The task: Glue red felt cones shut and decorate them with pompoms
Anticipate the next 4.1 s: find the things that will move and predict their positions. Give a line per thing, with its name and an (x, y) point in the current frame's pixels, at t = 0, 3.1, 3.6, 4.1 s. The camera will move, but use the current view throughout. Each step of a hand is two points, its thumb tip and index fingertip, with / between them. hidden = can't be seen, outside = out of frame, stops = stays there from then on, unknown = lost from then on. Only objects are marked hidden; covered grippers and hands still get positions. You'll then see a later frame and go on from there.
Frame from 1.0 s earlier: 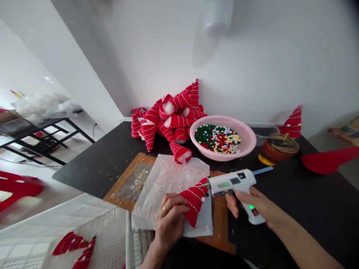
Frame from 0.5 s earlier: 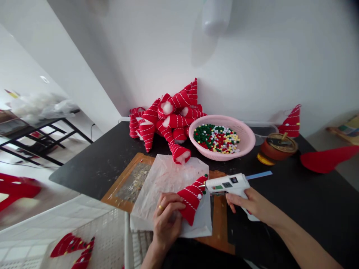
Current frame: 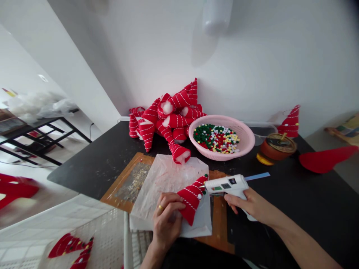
white hot glue gun: (231, 187) (258, 182) stops
right hand: (224, 195)/(229, 203) (258, 164)/(268, 180) (218, 142)/(220, 139) (219, 144)/(220, 141)

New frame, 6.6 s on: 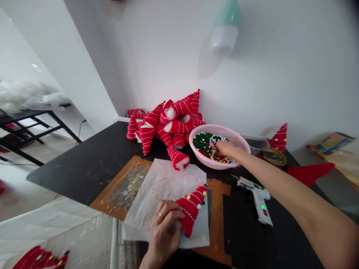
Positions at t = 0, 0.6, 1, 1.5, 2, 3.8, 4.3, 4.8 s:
white hot glue gun: (257, 194) (257, 194) (257, 194) (257, 194) (257, 194) (257, 194) (266, 194) (277, 194)
red striped cone with pompoms: (191, 208) (190, 208) (189, 209) (189, 210) (185, 206) (87, 268) stops
red striped felt cone: (178, 158) (178, 158) (178, 158) (178, 158) (178, 158) (178, 158) (174, 176) (188, 201)
small yellow pompom: (188, 197) (188, 197) (188, 197) (188, 197) (181, 194) hidden hidden hidden
small red pompom: hidden (208, 161) (197, 191) (195, 193) hidden hidden hidden hidden
left hand: (175, 218)/(185, 220) (175, 218)/(184, 220) (175, 218)/(184, 219) (176, 216)/(184, 218) (171, 213)/(171, 214) (168, 171)/(164, 159) (163, 181)/(170, 175) (175, 206)/(184, 206)
right hand: (215, 153)/(215, 149) (211, 162)/(210, 164) (202, 194)/(201, 197) (200, 195)/(195, 197) (210, 200)/(206, 178) unknown

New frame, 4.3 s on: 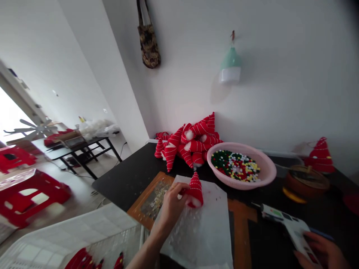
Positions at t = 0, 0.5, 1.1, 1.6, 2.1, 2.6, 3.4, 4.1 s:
white hot glue gun: (297, 218) (312, 221) (246, 194) (253, 200) (245, 218) (244, 224) (243, 226) (246, 221)
red striped felt cone: (194, 191) (208, 216) stops
left hand: (184, 194)/(190, 190) (195, 219)/(204, 221) (192, 228)/(199, 229) (195, 227)/(200, 224) (205, 231)/(210, 225) (205, 230)/(209, 224) (204, 231)/(208, 225) (204, 231)/(207, 227)

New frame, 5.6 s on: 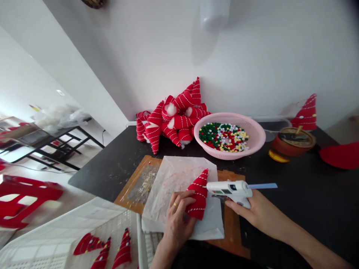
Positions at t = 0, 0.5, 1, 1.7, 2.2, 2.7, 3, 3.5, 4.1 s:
white hot glue gun: (233, 191) (240, 181) (237, 181) (233, 183) (235, 183) (243, 176) (244, 174) (236, 178) (234, 179)
left hand: (193, 207)/(196, 204) (190, 212)/(196, 183) (192, 212)/(196, 186) (191, 212)/(197, 187) (191, 210)/(197, 185) (180, 191)/(188, 183) (200, 184)/(206, 176) (197, 184)/(202, 180) (196, 185)/(200, 177)
right hand: (227, 201)/(224, 202) (230, 191)/(236, 203) (229, 190)/(233, 197) (227, 193)/(223, 189) (229, 193)/(222, 183) (233, 185)/(237, 192) (233, 182)/(237, 190) (229, 188)/(231, 191) (228, 188)/(224, 183)

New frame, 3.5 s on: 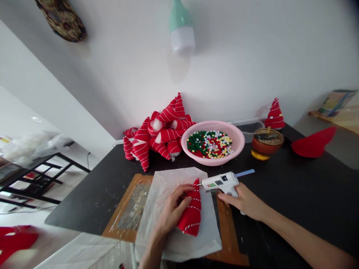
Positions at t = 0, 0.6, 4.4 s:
white hot glue gun: (224, 184) (222, 185) (259, 191)
left hand: (189, 197)/(194, 191) (189, 198)/(192, 189) (173, 211)/(178, 210)
right hand: (220, 195)/(222, 198) (219, 195)/(216, 190) (202, 143)/(203, 142)

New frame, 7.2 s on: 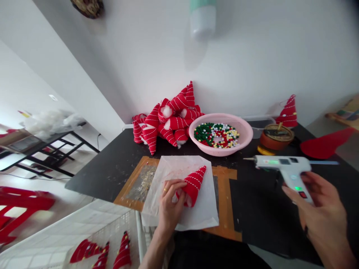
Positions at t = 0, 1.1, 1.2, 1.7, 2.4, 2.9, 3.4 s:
white hot glue gun: (288, 169) (230, 170) (229, 171) (227, 172) (225, 174) stops
left hand: (180, 189)/(186, 186) (187, 194)/(190, 183) (189, 194)/(193, 184) (182, 189)/(186, 183) (179, 194)/(185, 185) (177, 194)/(180, 190) (184, 195)/(192, 190)
right hand: (286, 184)/(304, 173) (225, 186)/(222, 184) (223, 187)/(220, 186) (221, 187)/(219, 185) (220, 190)/(217, 187) (222, 191)/(219, 188) (219, 191)/(218, 190)

